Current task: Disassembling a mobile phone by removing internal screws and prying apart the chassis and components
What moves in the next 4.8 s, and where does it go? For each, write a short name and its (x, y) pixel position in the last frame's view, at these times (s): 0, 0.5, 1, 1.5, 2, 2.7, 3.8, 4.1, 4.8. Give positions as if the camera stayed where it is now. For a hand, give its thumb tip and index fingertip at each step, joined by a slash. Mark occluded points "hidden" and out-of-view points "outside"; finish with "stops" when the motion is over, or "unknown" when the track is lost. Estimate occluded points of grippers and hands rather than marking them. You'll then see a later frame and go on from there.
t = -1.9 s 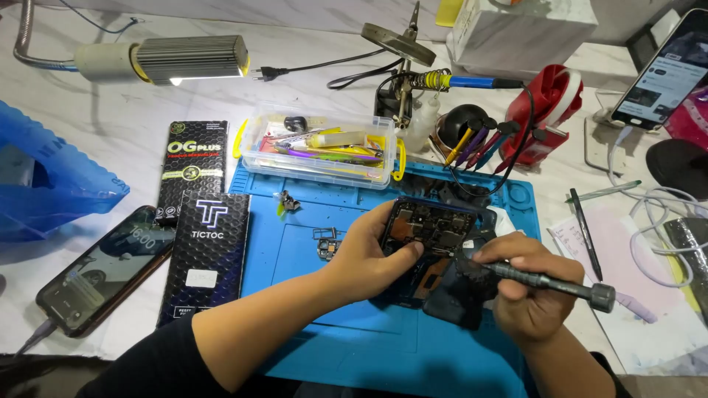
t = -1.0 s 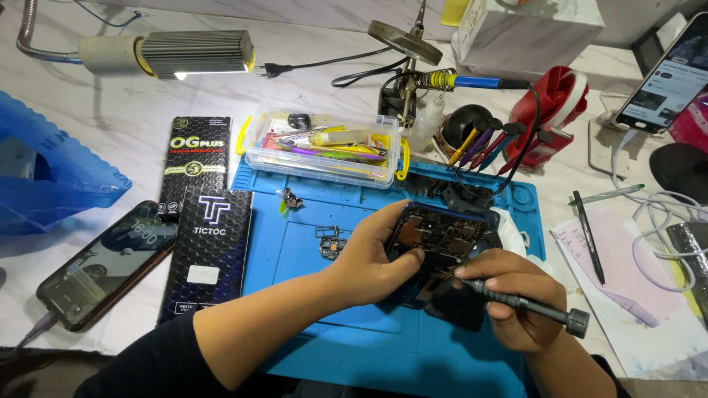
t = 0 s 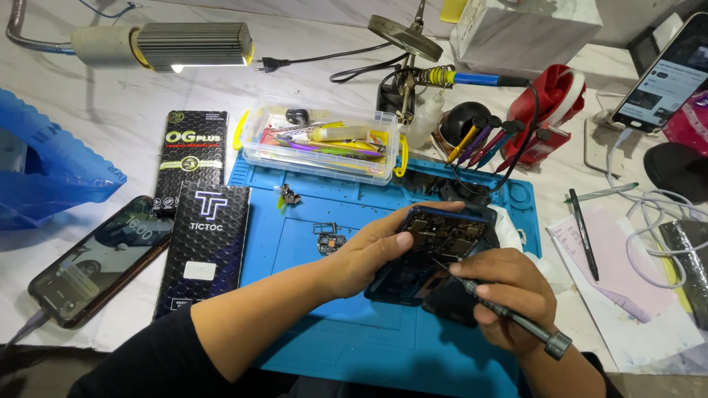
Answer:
opened smartphone with exposed circuit board: (429, 254) (428, 254) (426, 252) (424, 249) (420, 247) (422, 248) (413, 244) (406, 247) (401, 251)
metal precision screwdriver: (503, 311) (496, 298) (501, 277) (495, 261) (486, 245) (479, 247) (523, 251) (528, 266) hidden
left hand: (414, 237)/(458, 208) (412, 231)/(459, 205) (408, 225)/(454, 203) (404, 217)/(450, 201) (401, 220)/(440, 191) (399, 218)/(439, 194) (404, 232)/(418, 206) (424, 222)/(410, 197) (419, 224)/(413, 185)
right hand: (482, 311)/(481, 290) (472, 298)/(482, 278) (478, 278)/(490, 259) (476, 265)/(486, 250) (473, 247)/(485, 235) (471, 252)/(480, 239) (521, 251)/(518, 241) (517, 265)/(518, 253) (408, 289)/(410, 263)

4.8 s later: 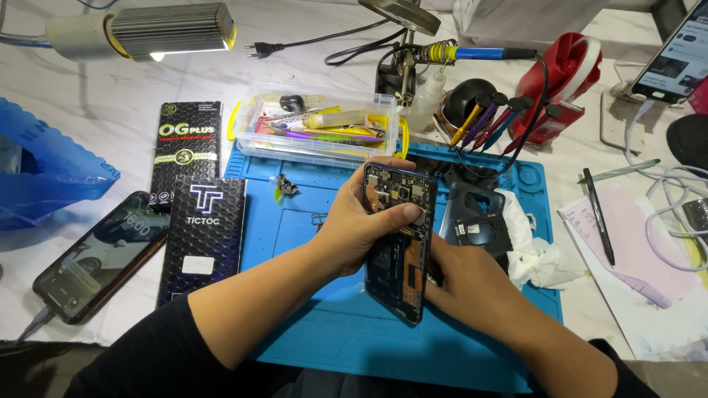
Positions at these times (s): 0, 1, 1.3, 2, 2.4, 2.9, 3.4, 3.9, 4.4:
opened smartphone with exposed circuit board: (398, 241) (404, 239) (413, 240) (434, 245) (433, 244) (391, 222) (394, 223) (388, 230) (399, 246)
left hand: (416, 211)/(410, 171) (426, 224)/(415, 173) (423, 233)/(419, 164) (435, 274)/(438, 167) (429, 228)/(422, 148) (376, 188)/(364, 130) (381, 192)/(375, 142) (418, 218)/(373, 150) (416, 229)/(404, 178)
right hand: (410, 279)/(412, 252) (430, 272)/(435, 264) (431, 270)/(430, 258) (439, 241)/(434, 236) (438, 249)/(431, 245) (423, 260)/(411, 244) (422, 273)/(421, 253) (407, 297)/(418, 260) (408, 266)/(412, 237)

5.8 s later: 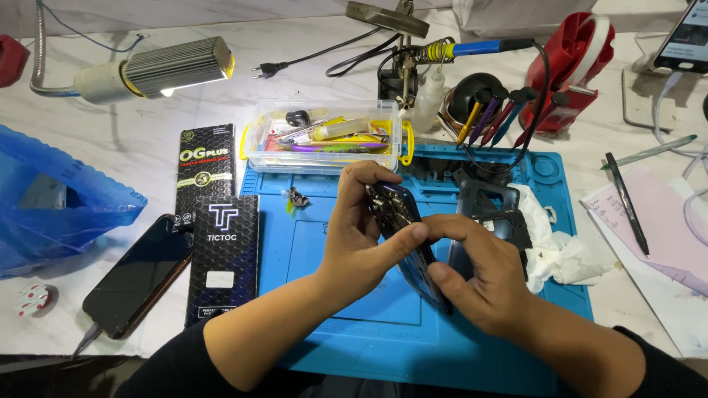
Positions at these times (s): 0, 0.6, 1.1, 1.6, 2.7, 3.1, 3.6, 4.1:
opened smartphone with exposed circuit board: (409, 245) (404, 240) (415, 233) (407, 231) (411, 258) (415, 262) (416, 269) (422, 269)
left hand: (421, 225)/(398, 184) (417, 237)/(394, 195) (415, 215)/(397, 177) (417, 212)/(396, 189) (410, 247)/(419, 247) (402, 244)/(423, 245) (420, 255)/(427, 263) (432, 263)/(429, 258)
right hand: (438, 263)/(425, 233) (419, 267)/(409, 249) (438, 241)/(428, 216) (436, 237)/(449, 224) (422, 272)/(435, 249) (429, 275)/(434, 249) (433, 279)/(434, 262) (433, 280)/(435, 263)

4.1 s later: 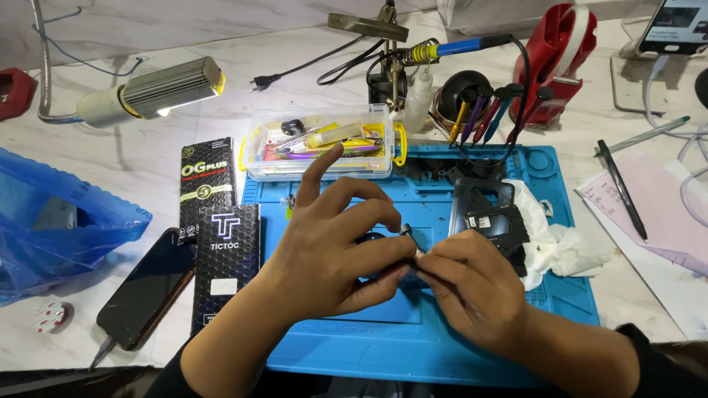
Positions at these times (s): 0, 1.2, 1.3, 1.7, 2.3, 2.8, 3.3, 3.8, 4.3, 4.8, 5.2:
opened smartphone with exposed circuit board: (405, 263) (390, 245) (387, 246) (402, 233) (418, 230) (418, 229) (421, 225) (410, 219) stops
left hand: (410, 256)/(408, 252) (396, 243)/(400, 185) (387, 234)/(382, 159) (388, 257)/(404, 179) (423, 282)/(419, 184) (419, 242)/(398, 173) (407, 229)/(408, 187) (402, 223)/(403, 202) (407, 230)/(406, 196) (393, 230)/(400, 196) (386, 237)/(397, 201)
right hand: (419, 274)/(419, 257) (414, 253)/(409, 242) (419, 250)/(413, 243) (445, 235)/(436, 225) (443, 212)/(427, 209) (434, 208)/(431, 203) (442, 202)/(445, 195) (437, 218)/(445, 202) (434, 225)/(433, 213) (435, 231)/(443, 226) (442, 227)/(441, 227)

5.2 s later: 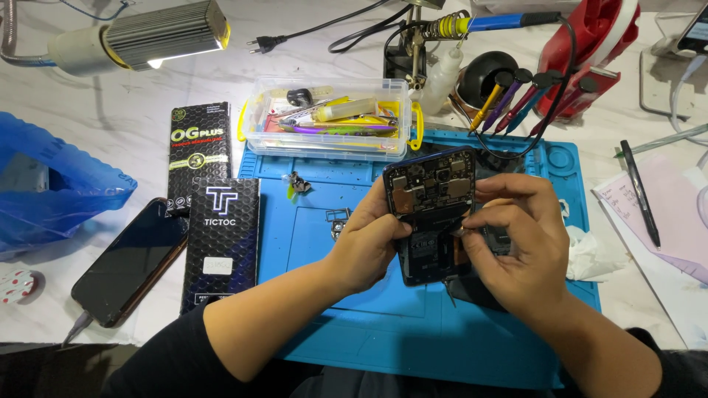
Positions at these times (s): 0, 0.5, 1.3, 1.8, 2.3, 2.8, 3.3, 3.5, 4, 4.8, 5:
opened smartphone with exposed circuit board: (433, 217) (435, 219) (445, 230) (449, 234) (446, 233) (449, 235) (448, 237) (447, 237) (451, 238) (373, 167) (356, 153)
black motherboard cover plate with antenna film: (497, 240) (497, 240) hidden hidden hidden hidden hidden hidden hidden (489, 254) (490, 261)
left hand: (404, 228)/(420, 190) (419, 239)/(431, 188) (432, 253)/(449, 184) (431, 263)/(459, 184) (425, 240)/(456, 182) (421, 258)/(459, 186) (424, 261)/(461, 187) (424, 264)/(460, 186) (431, 270)/(466, 191) (343, 153)/(350, 135) (316, 143)/(319, 136)
right hand: (469, 223)/(469, 224) (466, 223)/(471, 217) (448, 237)/(443, 232) (454, 242)/(449, 247) (447, 239)/(452, 232) (452, 241)/(448, 241) (448, 241)/(448, 245) (448, 243)/(449, 242) (454, 247)/(451, 253) (467, 254)/(458, 239) (486, 227)/(473, 205)

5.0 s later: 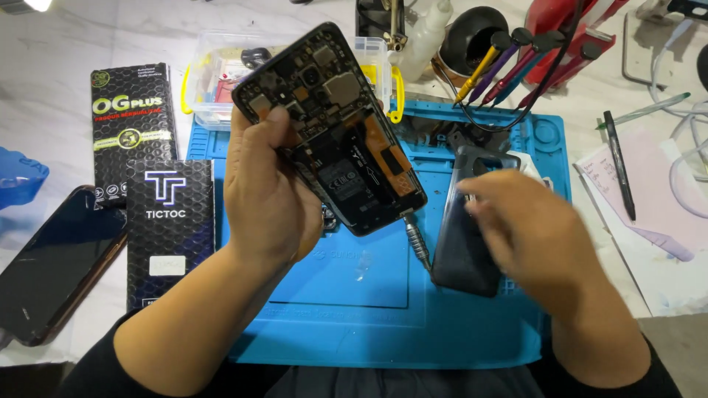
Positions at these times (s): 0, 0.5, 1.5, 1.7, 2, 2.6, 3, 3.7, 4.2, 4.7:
opened smartphone with exposed circuit board: (330, 130) (314, 121) (341, 149) (321, 130) (305, 119) (313, 128) (314, 129) (314, 132) (332, 138) (334, 140)
dark phone back cover: (467, 223) (467, 223) (467, 223) (467, 223) (480, 203) (497, 229) (513, 241) (509, 243) (465, 247) (470, 242)
black motherboard cover plate with antenna film: (479, 248) (483, 264) (483, 264) (483, 264) (479, 261) (541, 248) (597, 256) (474, 316) stops
black-handled tool with white tip: hidden hidden (628, 87) (567, 162) (487, 235) (582, 242) (636, 207) (596, 178) (503, 168) (515, 172)
left hand: (278, 118)/(282, 108) (255, 108)/(256, 86) (301, 125)/(300, 106) (268, 107)/(272, 106) (253, 100)/(248, 109) (267, 105)/(263, 99) (268, 107)/(268, 97) (268, 107)/(266, 103) (280, 111)/(284, 87) (283, 112)/(287, 87)
right hand: (475, 211)/(462, 187) (503, 193)/(500, 183) outside/(651, 47) (545, 177)/(519, 142) (504, 283)/(450, 206) (547, 248)/(530, 236) (669, 230)/(636, 239) (556, 179)/(551, 179) (481, 181)/(483, 180) (500, 186)/(502, 176)

